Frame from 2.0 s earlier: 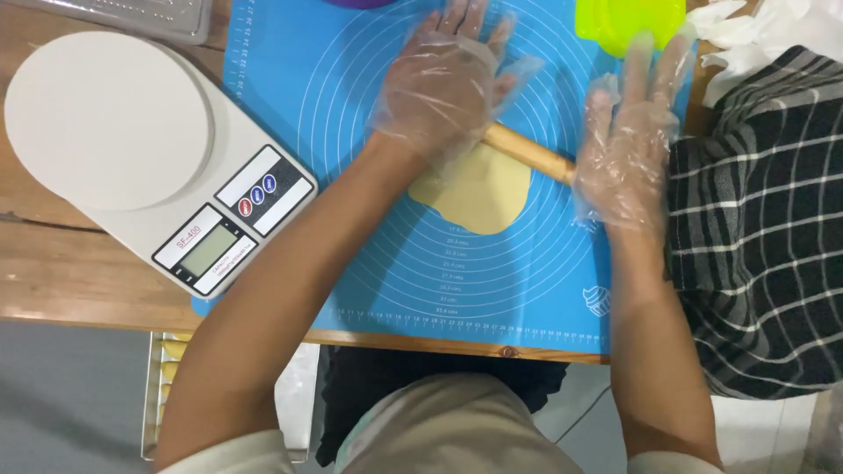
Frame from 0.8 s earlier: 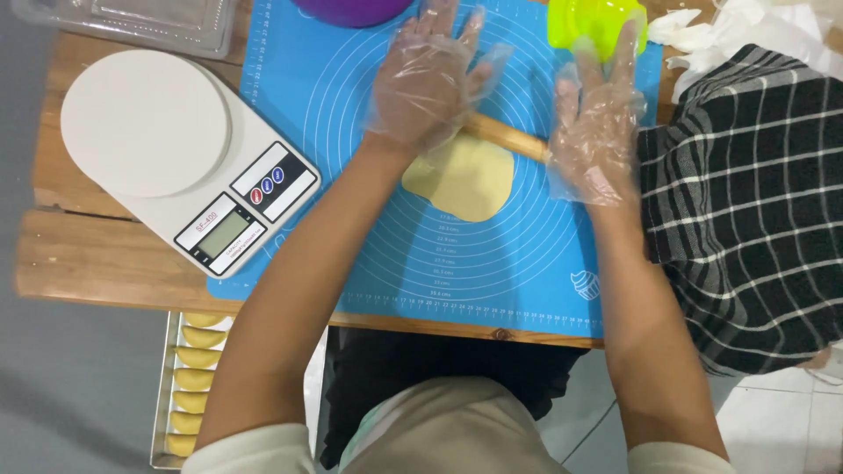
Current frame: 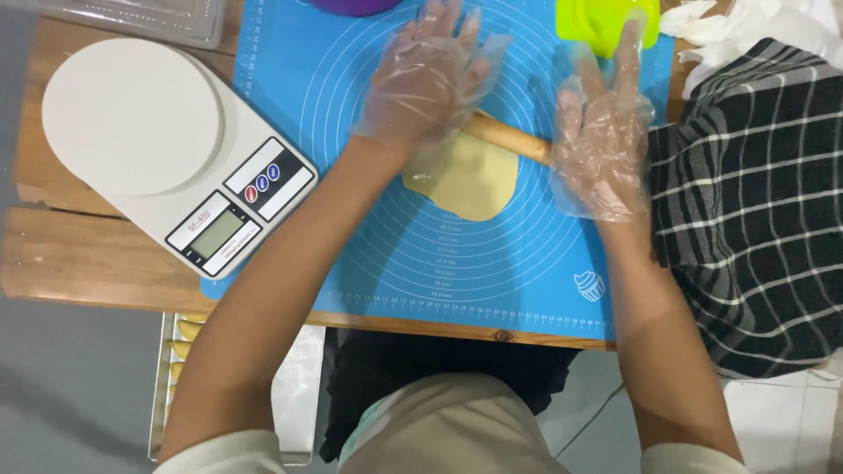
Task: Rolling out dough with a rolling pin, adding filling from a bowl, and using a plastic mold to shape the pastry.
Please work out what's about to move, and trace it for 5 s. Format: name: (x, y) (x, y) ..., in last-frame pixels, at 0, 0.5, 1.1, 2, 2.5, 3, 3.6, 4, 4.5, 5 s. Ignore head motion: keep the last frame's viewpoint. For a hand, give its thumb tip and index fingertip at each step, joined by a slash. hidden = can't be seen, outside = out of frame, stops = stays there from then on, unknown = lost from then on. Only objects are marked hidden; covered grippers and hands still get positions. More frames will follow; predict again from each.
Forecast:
wooden rolling pin: (508, 138) (497, 147) (477, 170) (458, 206) (460, 230) (477, 224) (499, 173) (489, 211) (479, 230) (479, 179)
left hand: (487, 59)/(478, 8) (491, 69)/(465, 6) (447, 133)/(434, 73) (427, 217)/(409, 149) (422, 259)/(395, 190) (455, 197)/(420, 112) (460, 150)/(432, 77) (450, 236)/(426, 166) (414, 232)/(428, 199) (474, 96)/(446, 30)
right hand: (567, 90)/(578, 48) (547, 112)/(575, 70) (530, 174)/(555, 127) (504, 219)/(550, 180) (503, 252)/(549, 208) (527, 230)/(525, 210) (557, 192)/(569, 135) (546, 254)/(570, 205) (538, 253)/(541, 217) (497, 229)/(531, 171)

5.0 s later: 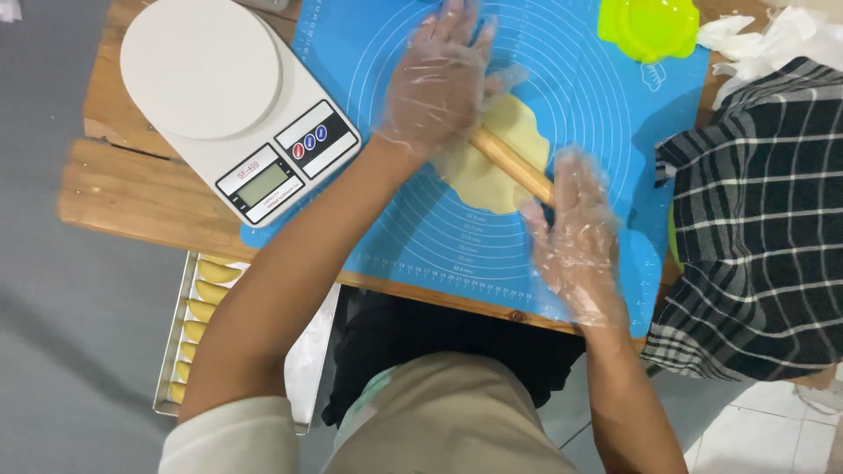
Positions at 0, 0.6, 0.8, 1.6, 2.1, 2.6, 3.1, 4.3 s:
wooden rolling pin: (511, 162) (455, 198) (437, 200) (514, 150) (549, 112) (549, 115) (535, 107) (509, 156)
left hand: (514, 84)/(495, 18) (441, 156)/(414, 83) (418, 180)/(394, 109) (515, 89)/(500, 32) (565, 11)/(529, 22) (545, 17)/(554, 2) (518, 84)/(545, 48) (506, 121)/(478, 61)
right hand: (526, 208)/(564, 156) (489, 270)/(489, 236) (470, 280)/(471, 247) (562, 143)/(595, 87) (619, 50)/(637, 24) (604, 75)/(620, 46) (605, 86)/(614, 79) (553, 163)/(573, 110)

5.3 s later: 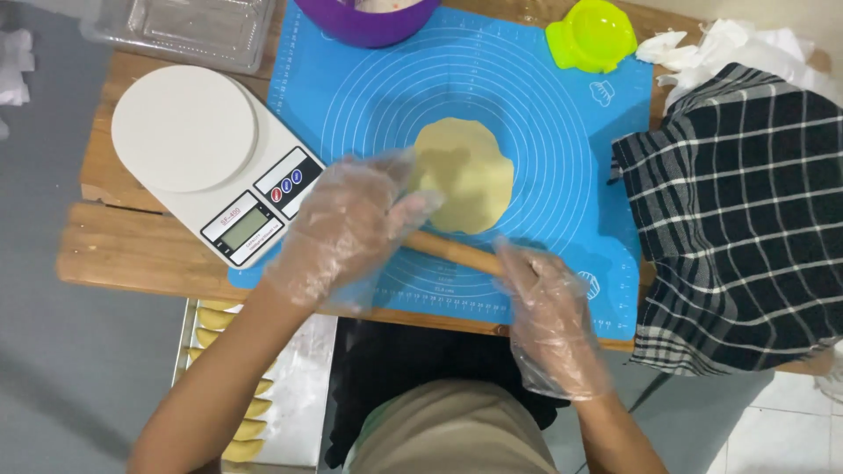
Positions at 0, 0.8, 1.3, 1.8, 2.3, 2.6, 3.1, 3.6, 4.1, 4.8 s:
wooden rolling pin: (454, 252) (584, 224) (594, 212) (611, 214) (617, 214) stops
flat round of yellow dough: (460, 175) (460, 177) (464, 164) (468, 169) (469, 175) (468, 177) (473, 189) (485, 246) (486, 291) hidden
lime green plastic pastry mold: (593, 36) (593, 36) (593, 36) (593, 36) (593, 36) (593, 33) (542, 38) (476, 107) (449, 158) (438, 131)
left hand: (425, 210)/(394, 192) (451, 95)/(449, 108) (405, 92)/(419, 81) (407, 87)/(419, 86) (416, 93)/(431, 96) (431, 105)/(438, 105) (486, 142)/(489, 153) (582, 289)/(546, 277) (588, 347)/(549, 335) (519, 271)/(525, 279)
right hand: (502, 275)/(500, 243) (601, 283)/(618, 239) (617, 258)/(615, 229) (566, 227)/(575, 190) (590, 98)/(577, 64) (613, 39)/(621, 49) (561, 36)/(575, 48) (499, 112)/(517, 60) (469, 196)/(481, 172) (595, 232)/(525, 245)

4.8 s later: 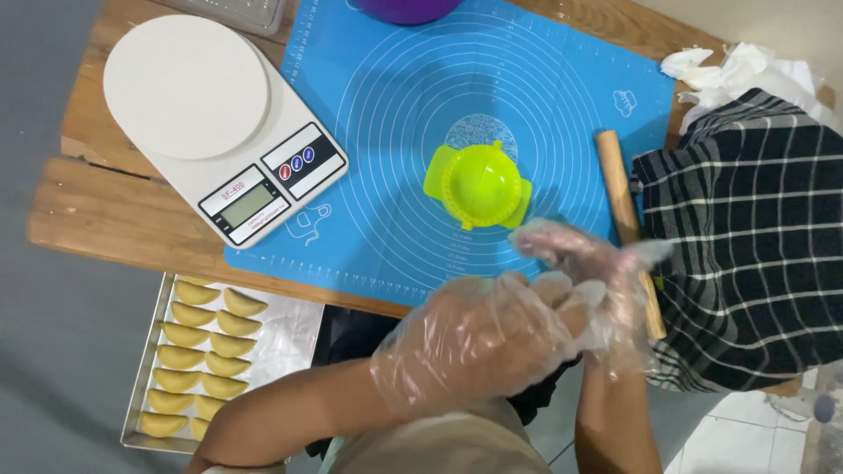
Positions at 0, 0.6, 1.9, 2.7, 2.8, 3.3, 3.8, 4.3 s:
flat round of yellow dough: hidden hidden (484, 191) (489, 190) (492, 192) (509, 216) (488, 187) (487, 187)
left hand: (554, 287)/(555, 294) (600, 184)/(523, 196) (489, 142)/(478, 144) (472, 175)/(488, 158) (473, 170)/(487, 160) (492, 190)/(490, 161) (472, 168)/(474, 143) (485, 154)/(486, 142)
right hand: (618, 249)/(542, 254) (552, 228)/(562, 207) (520, 172)/(519, 165) (531, 169)/(530, 165) (531, 177)/(532, 172) (539, 195)/(538, 191) (519, 155)/(524, 153) (512, 155)/(518, 147)

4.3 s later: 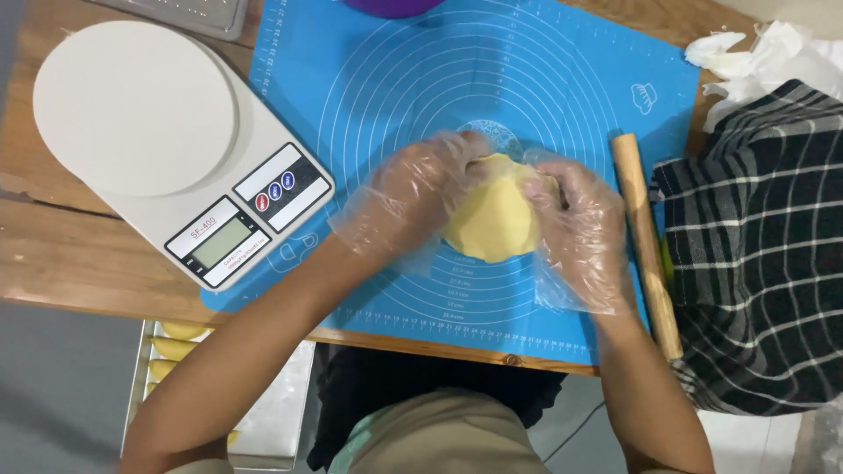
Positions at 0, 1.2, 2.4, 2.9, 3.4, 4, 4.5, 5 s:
left hand: (490, 172)/(490, 155) (466, 157)/(457, 138) (479, 258)/(497, 163) (472, 263)/(498, 164) (470, 267)/(499, 146) (470, 266)/(495, 152) (461, 267)/(491, 150) (458, 264)/(493, 152)
right hand: (520, 176)/(528, 166) (539, 167)/(546, 163) (505, 220)/(488, 175) (525, 202)/(498, 172) (550, 222)/(557, 162) (534, 266)/(541, 210) (511, 283)/(497, 238) (475, 296)/(476, 232)

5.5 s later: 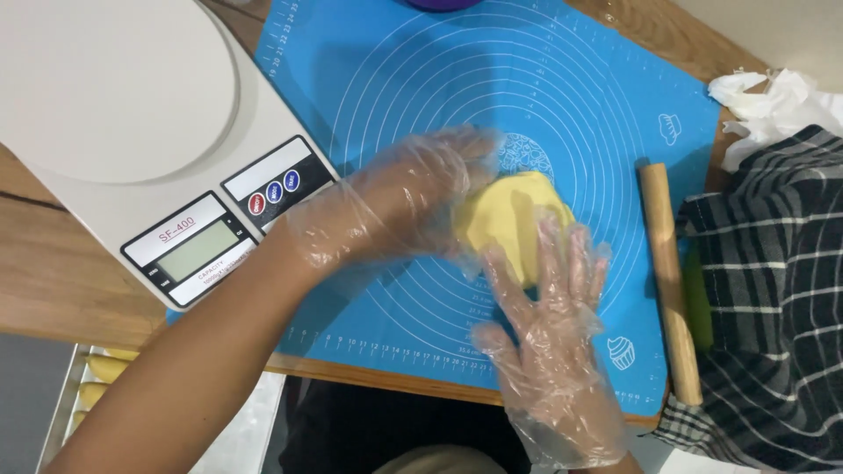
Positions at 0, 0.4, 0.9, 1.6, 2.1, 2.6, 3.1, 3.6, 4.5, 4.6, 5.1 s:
flat round of yellow dough: (514, 228) (510, 227) (500, 226) (507, 238) (514, 244) (515, 247) stops
left hand: (472, 267)/(508, 177) (483, 242)/(503, 162) (481, 228)/(478, 198) (474, 284)/(498, 175) (470, 286)/(503, 183) (469, 273)/(503, 194) (470, 275)/(497, 193) (468, 278)/(495, 198) (467, 275)/(491, 195) (469, 275)/(495, 193) (462, 272)/(497, 191)
right hand: (479, 335)/(495, 249) (455, 327)/(481, 234) (470, 257)/(494, 187) (546, 272)/(568, 190) (559, 260)/(559, 242) (563, 317)/(586, 244) (515, 359)/(544, 286) (508, 362)/(540, 286) (560, 332)/(590, 252) (560, 345)/(592, 256) (508, 377)/(521, 289)

